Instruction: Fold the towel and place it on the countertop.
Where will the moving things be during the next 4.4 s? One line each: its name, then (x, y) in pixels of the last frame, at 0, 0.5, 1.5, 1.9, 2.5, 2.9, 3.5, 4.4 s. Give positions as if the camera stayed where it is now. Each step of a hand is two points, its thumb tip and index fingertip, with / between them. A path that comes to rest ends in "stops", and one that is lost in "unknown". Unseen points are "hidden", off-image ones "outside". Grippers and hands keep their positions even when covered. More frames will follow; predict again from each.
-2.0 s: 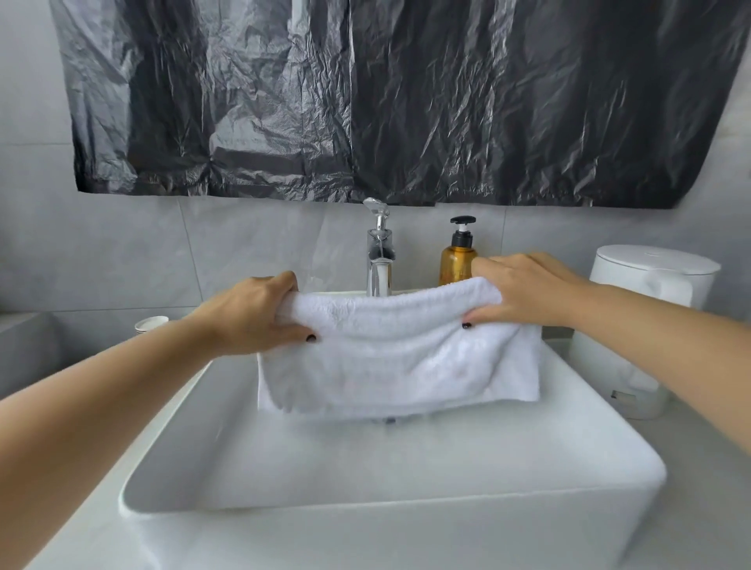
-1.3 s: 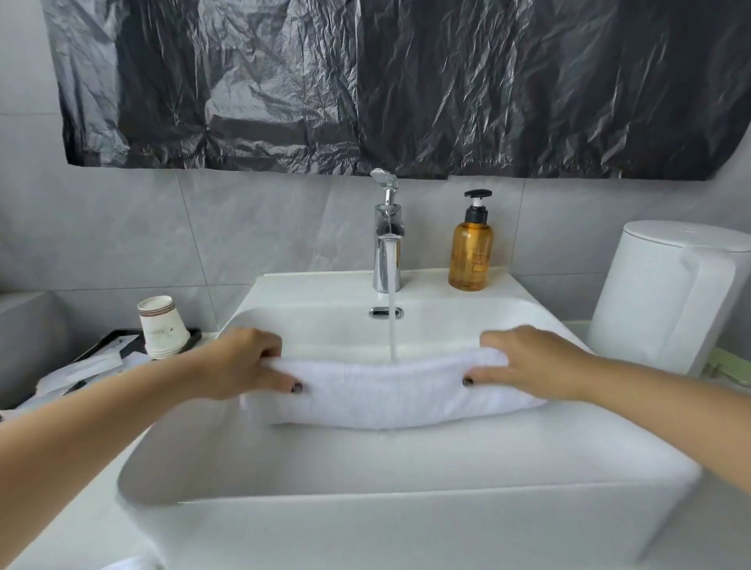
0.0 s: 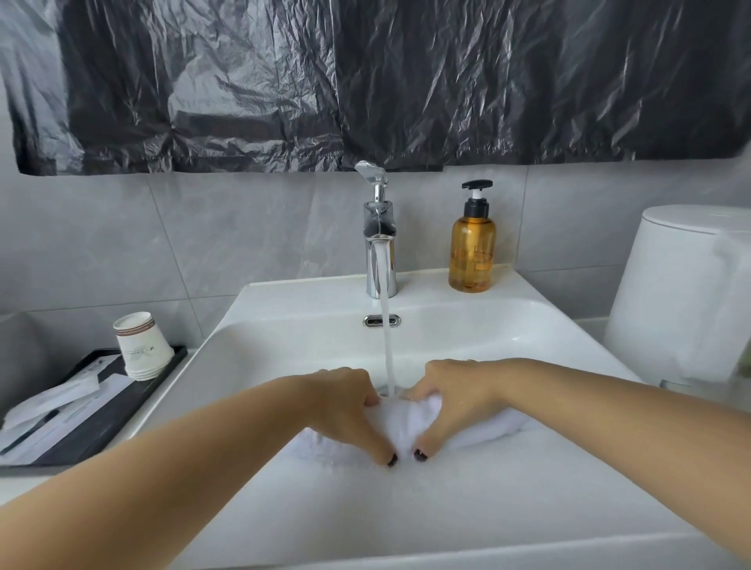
white hand towel: (401, 423) (401, 393) (360, 401) (407, 353) (359, 377) (389, 364) (373, 349) (363, 315)
left hand: (396, 459)/(358, 431) (413, 433)/(406, 367) (397, 367)/(392, 361) (391, 349)/(390, 329) (364, 303)/(357, 308) (372, 294)/(373, 282) (338, 267)/(337, 263) (349, 295)/(343, 286)
right hand: (421, 461)/(416, 423) (436, 373)/(409, 352) (415, 347)/(404, 335) (433, 376)/(430, 374) (344, 406)/(376, 331) (367, 341)/(366, 334) (384, 381)/(370, 393) (397, 337)/(384, 292)

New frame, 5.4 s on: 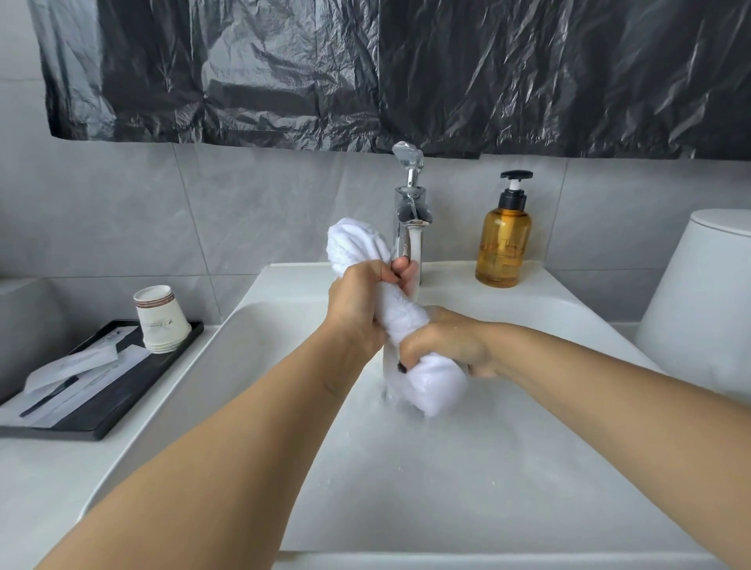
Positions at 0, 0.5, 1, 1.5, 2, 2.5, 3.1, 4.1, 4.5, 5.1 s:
white hand towel: (399, 317) (402, 323) (394, 393) (374, 394) (387, 384) (361, 348) (336, 314) (360, 293) (368, 302) (396, 284)
chrome faucet lever: (408, 154) (408, 154) (408, 154) (408, 154) (408, 154) (402, 171) stops
left hand: (398, 286)/(402, 265) (398, 275)/(406, 261) (433, 295)/(438, 290) (425, 343)/(422, 340) (434, 305)/(441, 305) (364, 251)/(366, 253) (315, 229)/(318, 227) (331, 225)/(328, 216) (332, 248)/(333, 239) (379, 270)/(375, 268)
right hand: (405, 366)/(396, 356) (417, 362)/(396, 350) (421, 244)/(404, 255) (411, 271)/(406, 267) (436, 242)/(434, 237) (368, 215)/(377, 246) (416, 386)/(447, 407) (364, 354)/(358, 328) (386, 339)/(377, 349) (421, 245)/(435, 223)

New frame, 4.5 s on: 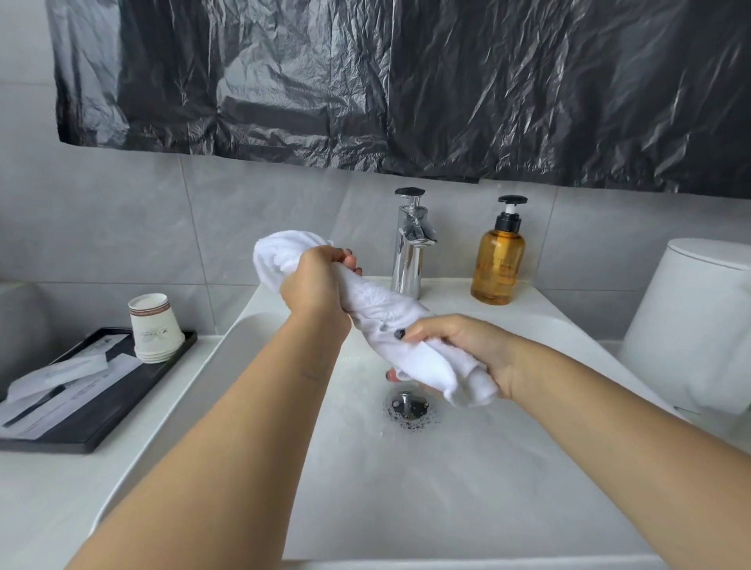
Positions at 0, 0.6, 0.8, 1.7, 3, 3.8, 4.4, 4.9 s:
white hand towel: (378, 315) (405, 299) (406, 312) (407, 320) (409, 353) (434, 414) (433, 419) (433, 422)
left hand: (342, 262)/(343, 254) (385, 284)/(382, 282) (389, 279)/(395, 284) (412, 300)/(421, 280) (456, 250)/(459, 262) (487, 378)/(495, 383) unknown
right hand: (398, 351)/(386, 361) (435, 263)/(448, 243) (444, 284)/(429, 249) (422, 382)/(436, 380) (469, 240)/(426, 282) (477, 254)/(473, 273) unknown

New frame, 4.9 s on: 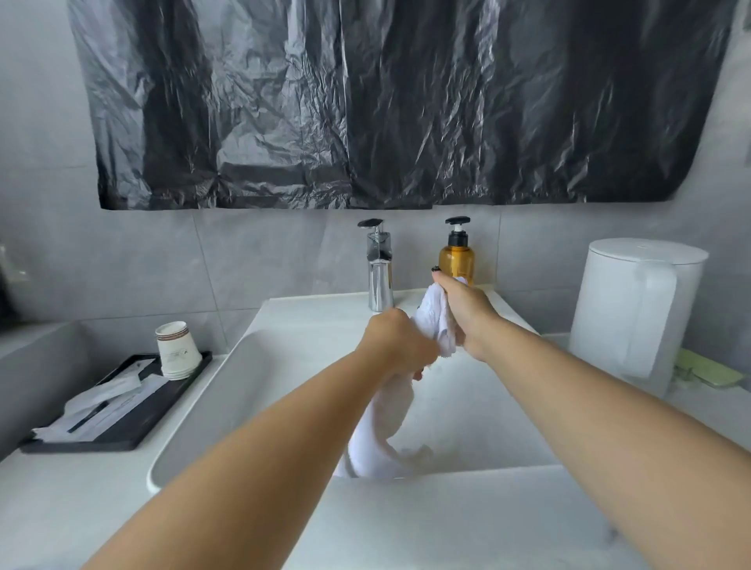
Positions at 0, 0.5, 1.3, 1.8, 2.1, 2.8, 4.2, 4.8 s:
white hand towel: (393, 397) (378, 363) (382, 369) (388, 372) (417, 338) (395, 321) (407, 299) (430, 293)
left hand: (424, 344)/(421, 353) (371, 290)/(372, 297) (377, 301)/(373, 309) (353, 241)/(356, 290) (392, 300)/(364, 311) (387, 231)/(358, 226) (354, 278)/(331, 264) (342, 281)/(318, 246)
right hand: (435, 274)/(431, 291) (379, 344)/(383, 337) (386, 332)/(395, 320) (388, 347)/(396, 325) (437, 251)/(428, 240) (421, 285)/(422, 245) (497, 115)/(504, 106) (526, 103)/(541, 98)

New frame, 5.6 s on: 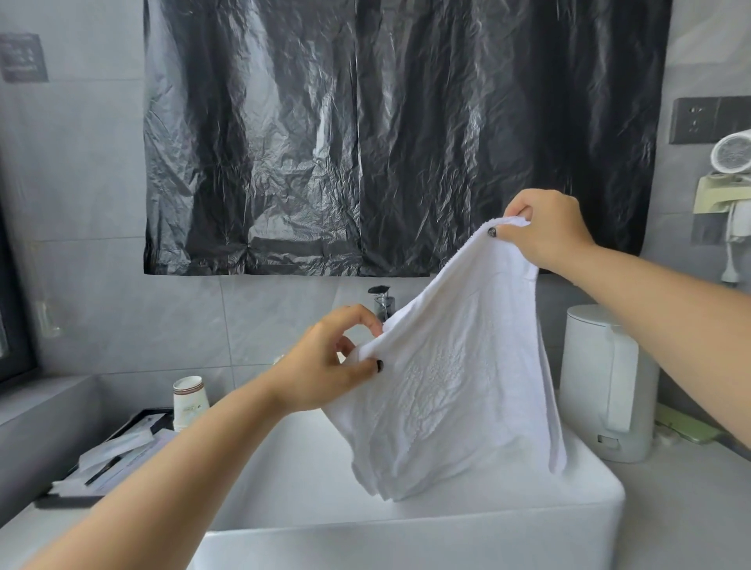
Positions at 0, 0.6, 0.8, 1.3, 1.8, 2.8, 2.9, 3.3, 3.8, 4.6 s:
white hand towel: (452, 376) (439, 381) (431, 357) (421, 361) (428, 361) (417, 363) (414, 365) (374, 372) (393, 361) (427, 396)
left hand: (375, 360)/(380, 337) (389, 386)/(350, 383) (388, 378)/(367, 372) (367, 379)/(353, 375) (355, 373)/(309, 385) (396, 253)/(390, 230) (403, 241)/(390, 231) (365, 277)/(359, 235) (335, 277)/(334, 256) (399, 348)/(408, 346)
right hand: (496, 228)/(507, 222) (479, 222)/(487, 217) (482, 196)/(487, 190) (473, 193)/(481, 188) (486, 200)/(496, 195) (418, 233)/(407, 224) (411, 239)/(396, 234) (415, 263)/(437, 253) (414, 255)/(449, 273) (450, 325)/(422, 356)

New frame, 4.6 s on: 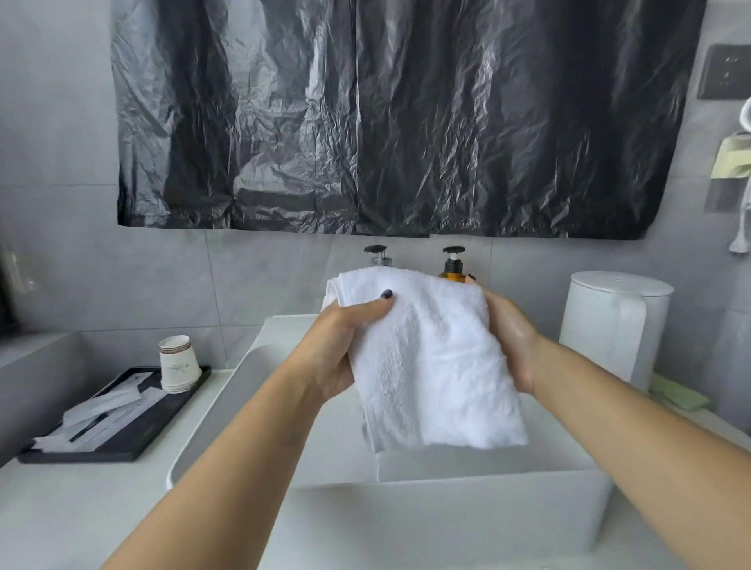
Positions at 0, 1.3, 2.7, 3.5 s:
white hand towel: (428, 358) (275, 422) outside outside
left hand: (397, 308)/(407, 306) (263, 298)/(252, 289) outside/(78, 561) (192, 500)/(185, 482)
right hand: (451, 286)/(421, 318) (400, 283)/(406, 299) outside/(138, 562) (377, 528)/(357, 501)

